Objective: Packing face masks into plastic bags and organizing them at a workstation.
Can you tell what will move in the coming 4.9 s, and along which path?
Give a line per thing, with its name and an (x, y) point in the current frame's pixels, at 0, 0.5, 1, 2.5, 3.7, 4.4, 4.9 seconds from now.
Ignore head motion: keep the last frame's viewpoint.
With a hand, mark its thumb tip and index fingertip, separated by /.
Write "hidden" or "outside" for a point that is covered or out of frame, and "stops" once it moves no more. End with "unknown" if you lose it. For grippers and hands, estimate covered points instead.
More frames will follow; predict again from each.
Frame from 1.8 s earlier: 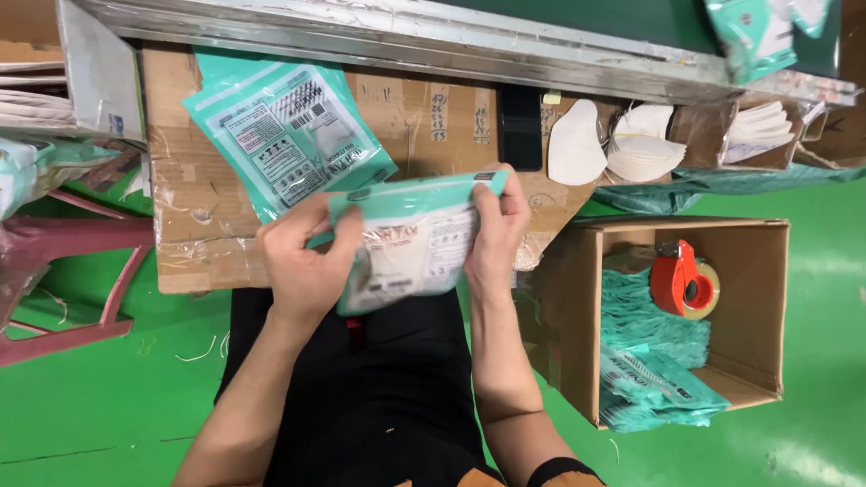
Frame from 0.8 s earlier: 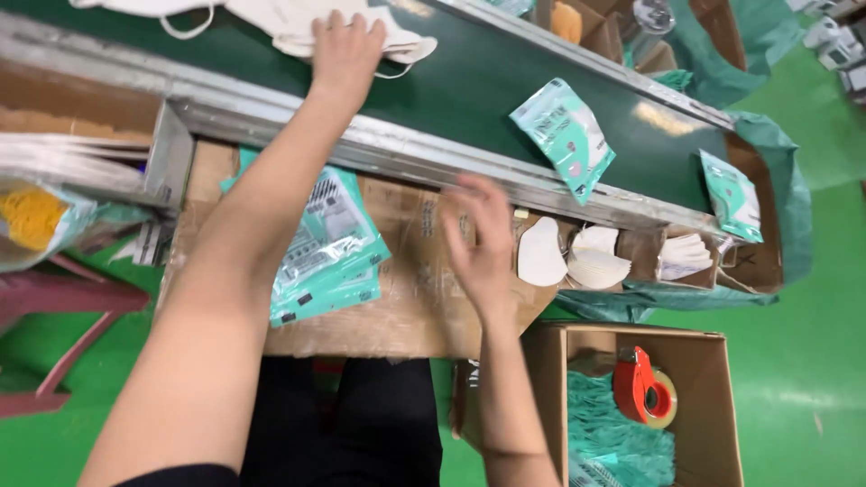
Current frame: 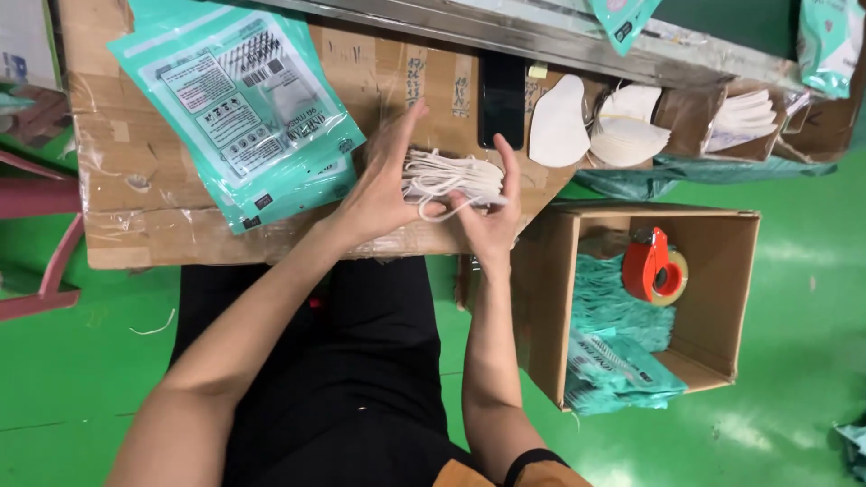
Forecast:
teal plastic mask bag: (240, 111) (240, 111) (201, 110) (305, 104) (377, 232) (380, 245) outside
teal plastic mask bag: hidden hidden hidden hidden (286, 122) (286, 122) (266, 148)
stack of empty teal bags: (241, 119) (241, 119) (241, 119) (241, 119) (241, 119) (241, 119) (158, 152)
stack of white face masks: (453, 180) (448, 179) (390, 153) (347, 116) (377, 244) (367, 269) outside
left hand: (441, 216)/(417, 101) (428, 194)/(418, 136) (284, 174)/(293, 159) (363, 207)/(358, 188) (326, 206)/(321, 205) (348, 241)/(335, 234) (237, 205)/(173, 160)
right hand: (449, 193)/(500, 139) (459, 196)/(472, 156) (425, 152)/(427, 130) (377, 171)/(374, 164) (442, 181)/(445, 182) (388, 245)/(388, 232) outside

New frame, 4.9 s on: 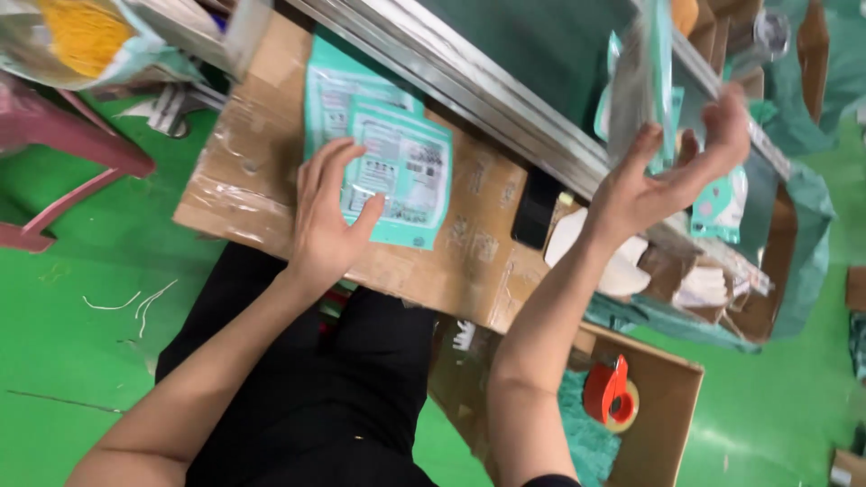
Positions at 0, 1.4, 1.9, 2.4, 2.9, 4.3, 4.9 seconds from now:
teal plastic mask bag: (643, 84) (627, 29) (627, 29) (627, 29) (627, 29) (627, 29) hidden
teal plastic mask bag: (396, 172) (387, 143) (386, 135) (391, 135) (407, 152) (463, 157) (463, 157)
stack of empty teal bags: (363, 142) (380, 143) (379, 143) (376, 143) (389, 153) (409, 154) (409, 154)
stack of white face masks: hidden outside outside hidden hidden outside (522, 233)
left hand: (377, 201)/(359, 151) (362, 150)/(327, 100) (361, 148)/(328, 98) (353, 170)/(319, 119) (345, 171)/(316, 124) outside (475, 272)/(498, 183)
right hand: (657, 118)/(723, 102) (423, 156)/(440, 133) (416, 157)/(444, 122) (412, 171)/(442, 133) (474, 175)/(466, 147) (505, 185)/(493, 179) (469, 258)/(519, 226)

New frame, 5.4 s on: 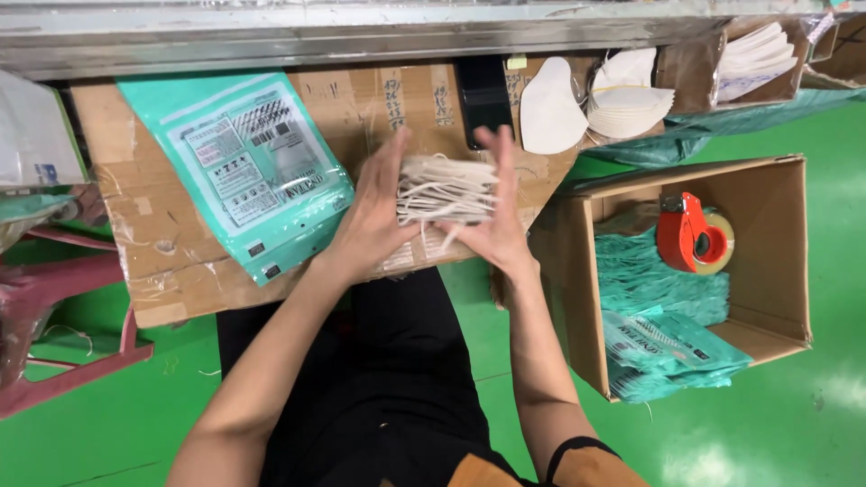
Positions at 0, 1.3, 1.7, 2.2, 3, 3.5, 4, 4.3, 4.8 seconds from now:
teal plastic mask bag: (250, 165) (250, 165) (217, 166) (218, 146) (236, 143) (268, 142) (227, 248) (308, 242) (322, 258)
stack of white face masks: (447, 192) (438, 186) (421, 181) (298, 217) (294, 212) (267, 153) (235, 226) (204, 298) (255, 294)
left hand: (426, 218)/(405, 130) (432, 211)/(396, 143) (282, 226)/(286, 204) (277, 218)/(282, 192) (235, 221)/(174, 188) (320, 227)/(320, 208) (267, 252)/(249, 208) (215, 234)/(212, 213) (255, 241)/(254, 239)
right hand: (430, 229)/(506, 132) (477, 189)/(484, 164) (475, 177)/(495, 154) (349, 186)/(343, 170) (349, 177)/(355, 163) (354, 200)/(349, 189) (343, 233)/(344, 215) (390, 188)/(396, 169) (366, 212)/(375, 217)

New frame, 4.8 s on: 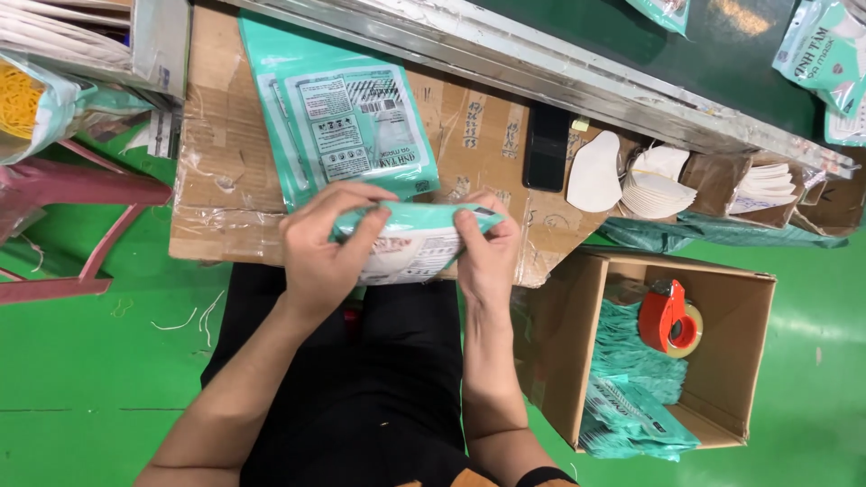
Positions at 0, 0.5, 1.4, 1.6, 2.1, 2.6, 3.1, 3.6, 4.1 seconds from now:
teal plastic mask bag: (413, 241) (350, 243) (359, 228) (371, 211) (715, 77) stops
teal plastic mask bag: (359, 124) (359, 124) (359, 124) (359, 124) (357, 117) (344, 133) (352, 155) (357, 156) (365, 144)
stack of empty teal bags: (342, 115) (342, 115) (342, 115) (342, 115) (348, 122) (335, 135) (341, 140) (347, 146) (356, 137)
stack of white face masks: (410, 253) (392, 249) (358, 242) (371, 223) hidden hidden hidden hidden hidden
left hand: (381, 208)/(381, 206) (373, 239)/(366, 227) (307, 199)/(311, 193) (294, 162)/(305, 159) (295, 180)/(268, 141) (288, 184)/(268, 149) (291, 214)/(266, 180) (296, 187)/(267, 148) (298, 181)/(266, 142)
right hand: (460, 212)/(463, 219) (428, 240)/(436, 231) (449, 231)/(451, 229) (424, 220)/(424, 190) (424, 153)/(440, 117) (396, 195)/(416, 149) (396, 215)/(421, 178) (389, 188)/(412, 151) (388, 179)/(415, 140)

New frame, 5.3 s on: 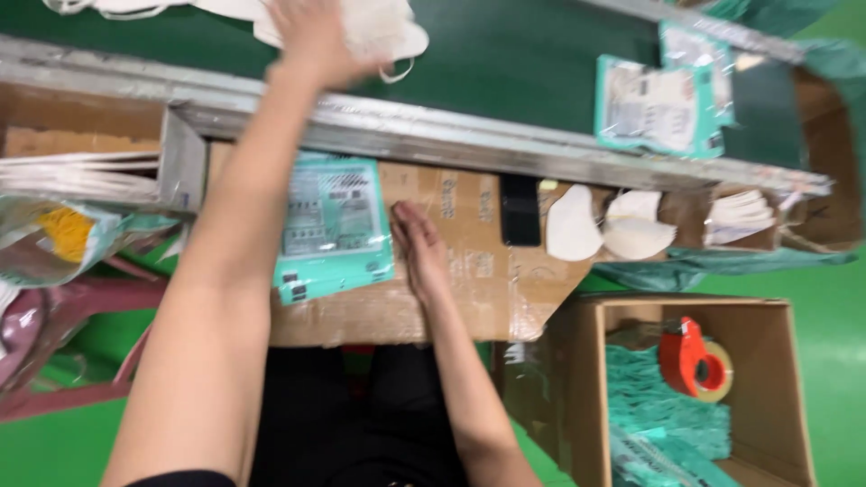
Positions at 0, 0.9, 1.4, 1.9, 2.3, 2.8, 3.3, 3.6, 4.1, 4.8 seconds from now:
teal plastic mask bag: (332, 216) (332, 216) (332, 216) (332, 216) (332, 216) (332, 216) (332, 216) (307, 237) (300, 247) (290, 209)
stack of white face masks: hidden (459, 280) (468, 291) (502, 285) (502, 307) (470, 301) (477, 284) (432, 275) (373, 310) (370, 268)
right hand: (414, 220)/(405, 204) (446, 306)/(501, 244) (445, 310)/(508, 253) (496, 297)/(520, 272) (540, 312)/(534, 281) (469, 309)/(501, 267) (493, 297)/(504, 276) (462, 279)/(458, 263) (383, 291)/(389, 279) (399, 296)/(393, 282)

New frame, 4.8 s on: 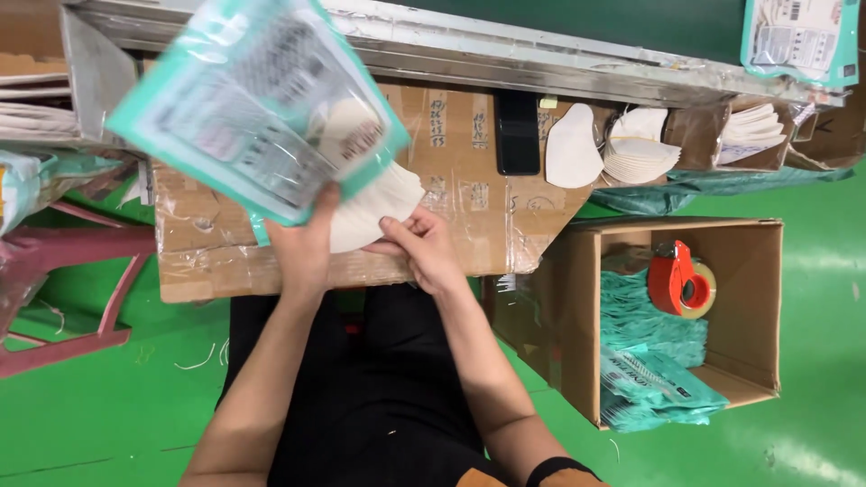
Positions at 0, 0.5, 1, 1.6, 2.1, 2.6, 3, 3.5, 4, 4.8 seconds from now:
teal plastic mask bag: (264, 111) (391, 201) (411, 240) (449, 198) (588, 32) stops
teal plastic mask bag: hidden (305, 124) (305, 124) (305, 124) (305, 124) (305, 124) (305, 124) (291, 137) (228, 156) (335, 117)
stack of white face masks: (363, 183) (393, 210) (408, 253) (435, 214) hidden hidden hidden hidden hidden hidden
stack of white face masks: hidden hidden hidden hidden hidden (482, 189) (466, 223) (464, 178) (358, 193) (388, 176)
left hand: (344, 192)/(327, 172) (388, 227)/(385, 183) (342, 208)/(341, 207) (419, 175)/(414, 157) unknown
right hand: (397, 212)/(389, 197) (412, 219)/(429, 193) (472, 190)/(472, 187) (459, 180)/(467, 174) (481, 107)/(499, 63) (462, 220)/(503, 155) (441, 240)/(505, 174) (487, 184)/(480, 168) (375, 171)/(377, 143) (412, 184)/(422, 161)

